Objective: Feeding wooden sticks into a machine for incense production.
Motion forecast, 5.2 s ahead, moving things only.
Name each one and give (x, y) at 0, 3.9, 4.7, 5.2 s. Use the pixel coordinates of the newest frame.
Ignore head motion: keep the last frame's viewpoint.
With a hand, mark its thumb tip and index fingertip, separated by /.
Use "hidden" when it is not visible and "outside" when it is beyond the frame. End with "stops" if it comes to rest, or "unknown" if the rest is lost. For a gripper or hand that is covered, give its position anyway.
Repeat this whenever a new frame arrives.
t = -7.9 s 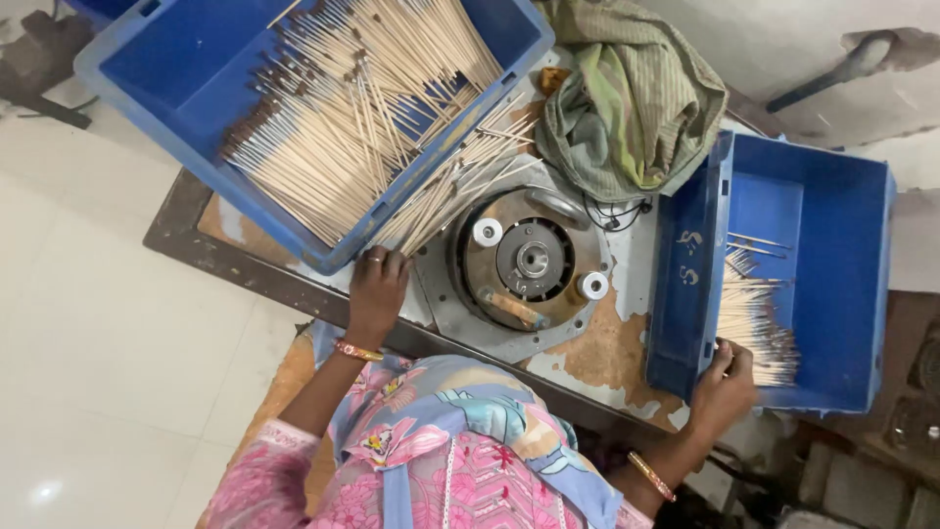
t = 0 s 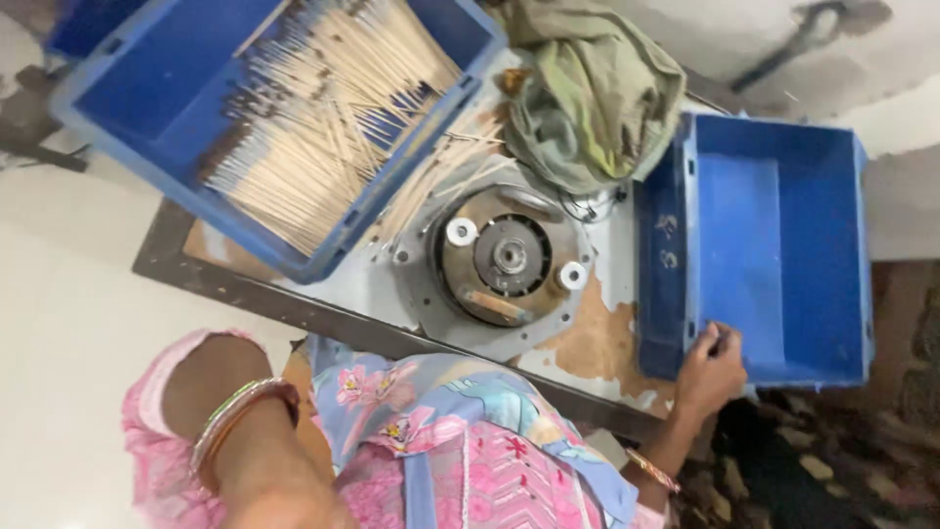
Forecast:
right hand: (714, 328)/(718, 328) (513, 347)/(523, 318) (554, 351)/(557, 341) (532, 304)/(523, 286)

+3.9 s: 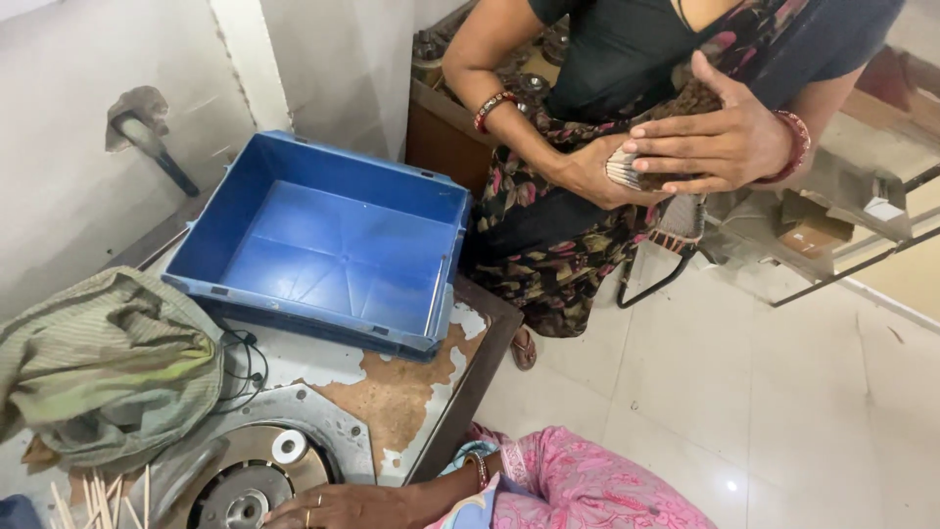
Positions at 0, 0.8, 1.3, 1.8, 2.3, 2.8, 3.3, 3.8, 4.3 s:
small bunch of wooden sticks: hidden hidden hidden hidden hidden hidden (279, 468) (262, 434) (283, 465)
right hand: outside/(280, 524) (326, 497)/(317, 491) outside (303, 521)/(296, 521) outside outside (278, 468)/(283, 457) (268, 486)/(269, 487) (282, 474)/(281, 467)

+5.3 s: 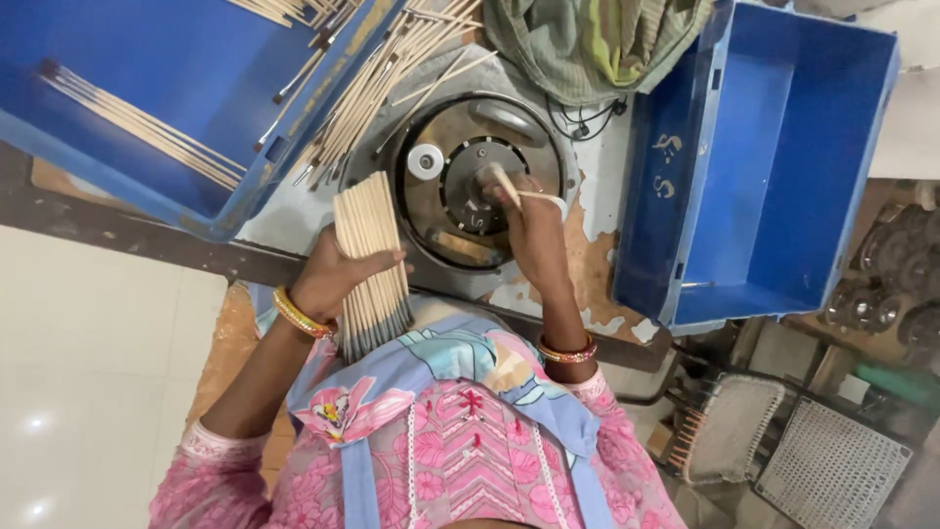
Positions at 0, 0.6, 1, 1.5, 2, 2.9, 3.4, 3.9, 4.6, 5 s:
large bundle of dark-tipped wooden sticks: (372, 264) (380, 266) (410, 258) (367, 269) (398, 255) (397, 268) (426, 248) (377, 273) (375, 273) (424, 260)
small bunch of wooden sticks: (510, 191) (508, 195) (466, 245) (492, 187) (604, 216) (505, 184) (453, 242) (495, 188) (491, 188) (452, 256)
left hand: (400, 258)/(397, 237) (405, 251)/(404, 230) (439, 265)/(436, 227) (388, 255)/(389, 237) (435, 264)/(430, 224) (424, 250)/(420, 236) (444, 270)/(447, 223) (399, 257)/(398, 232) (394, 255)/(395, 240) (440, 272)/(435, 241)
right hand: (511, 207)/(506, 200) (517, 216)/(519, 186) (484, 251)/(487, 227) (505, 206)/(503, 178) (552, 227)/(546, 213) (534, 218)/(531, 186) (483, 257)/(484, 238) (517, 205)/(514, 173) (516, 214)/(519, 183) (481, 272)/(481, 254)

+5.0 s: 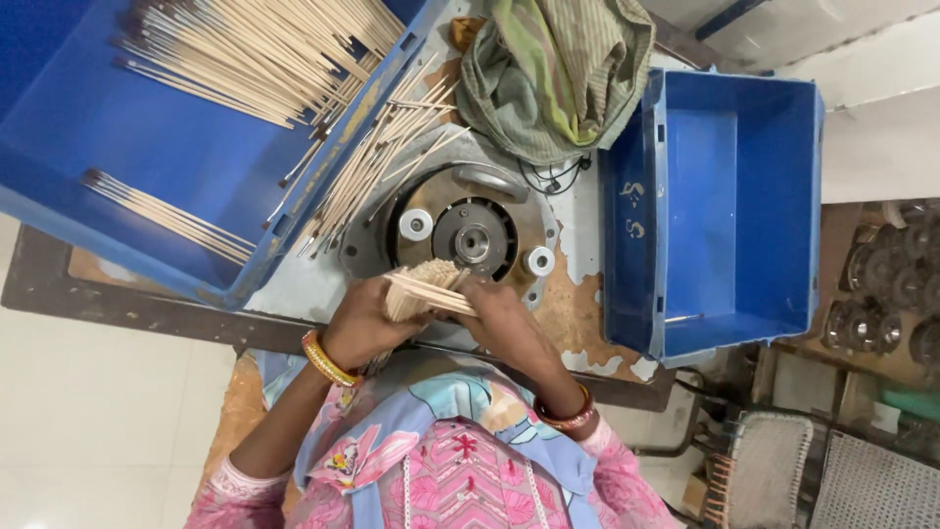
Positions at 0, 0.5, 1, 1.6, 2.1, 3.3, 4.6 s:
large bundle of dark-tipped wooden sticks: (411, 301) (355, 313) (380, 296) (398, 293) (355, 313) (380, 293) (370, 315)
small bunch of wooden sticks: (438, 295) (460, 225) (501, 228) (433, 286) (469, 225) (556, 241) (487, 249)
left hand: (427, 311)/(421, 283) (377, 296)/(375, 280) (408, 285)/(400, 259) (417, 307)/(412, 266) (378, 297)/(376, 277) (415, 294)/(411, 249) (397, 310)/(394, 287)
right hand: (465, 309)/(464, 293) (488, 239)/(482, 212) (518, 250)/(518, 229) (458, 302)/(451, 285) (488, 242)/(482, 225) (510, 263)/(502, 241) (482, 261)/(475, 247)

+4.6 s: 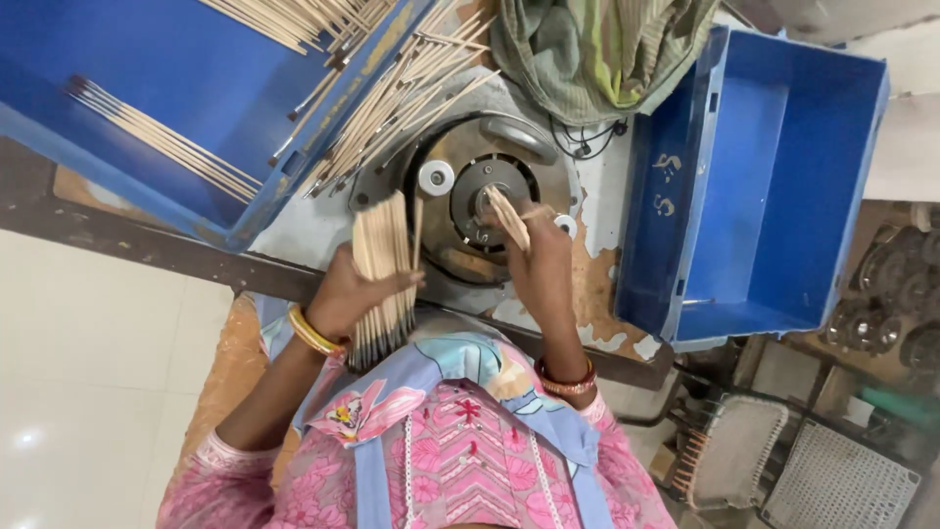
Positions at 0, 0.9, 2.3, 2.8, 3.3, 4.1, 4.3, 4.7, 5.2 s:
large bundle of dark-tipped wooden sticks: (383, 279) (409, 265) (374, 273) (398, 268) (408, 260) (410, 258) (410, 249) (385, 273) (402, 257)
small bunch of wooden sticks: (510, 219) (465, 243) (502, 193) (508, 195) (461, 245) (474, 238) (572, 233) (494, 202) (514, 203)
left hand: (412, 276)/(409, 253) (435, 275)/(436, 240) (397, 264)/(394, 245) (425, 257)/(422, 238) (436, 270)/(435, 237) (439, 272)/(435, 240) (450, 258)/(446, 234) (408, 266)/(407, 245) (435, 256)/(429, 239)
right hand: (504, 231)/(497, 216) (482, 259)/(484, 240) (511, 211)/(510, 186) (532, 226)/(541, 191) (483, 257)/(482, 236) (483, 259)/(483, 238) (527, 253)/(525, 227) (514, 219)/(512, 201) (541, 230)/(546, 205)

